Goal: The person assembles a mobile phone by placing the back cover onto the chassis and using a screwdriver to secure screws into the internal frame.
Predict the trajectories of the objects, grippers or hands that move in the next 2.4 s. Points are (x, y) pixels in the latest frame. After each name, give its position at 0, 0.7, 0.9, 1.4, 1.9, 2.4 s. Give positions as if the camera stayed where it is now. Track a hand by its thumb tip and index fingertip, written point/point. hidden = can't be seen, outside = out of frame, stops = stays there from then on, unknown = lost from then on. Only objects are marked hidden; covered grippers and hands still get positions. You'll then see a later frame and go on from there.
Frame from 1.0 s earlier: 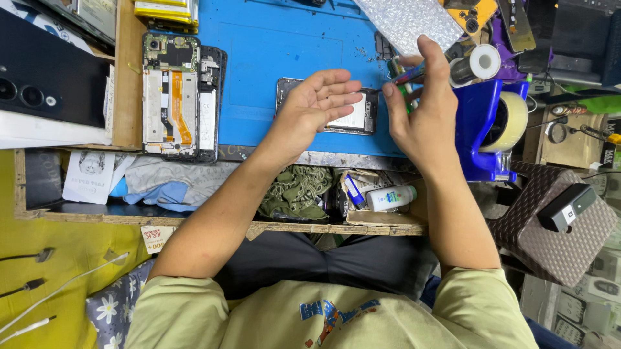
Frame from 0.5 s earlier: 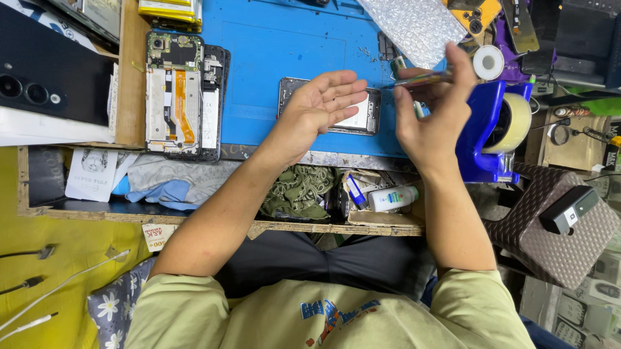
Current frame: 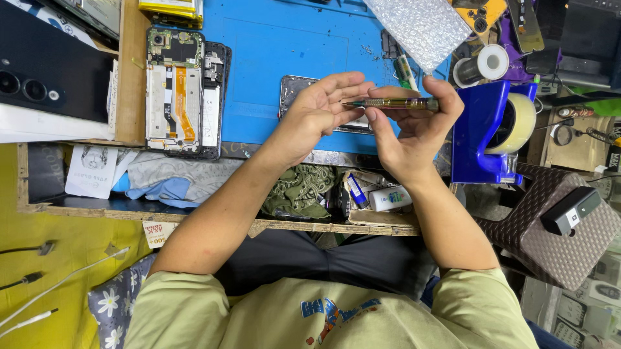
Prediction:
precision screwdriver: (390, 103) (430, 86) (434, 77) (425, 78) stops
left hand: (345, 111)/(361, 76) (332, 107)/(350, 64) (323, 107)/(325, 52) (305, 135)/(307, 61) stops
right hand: (372, 112)/(425, 87) (401, 93)/(458, 68) (416, 78)/(467, 53) (407, 81)/(453, 57) stops

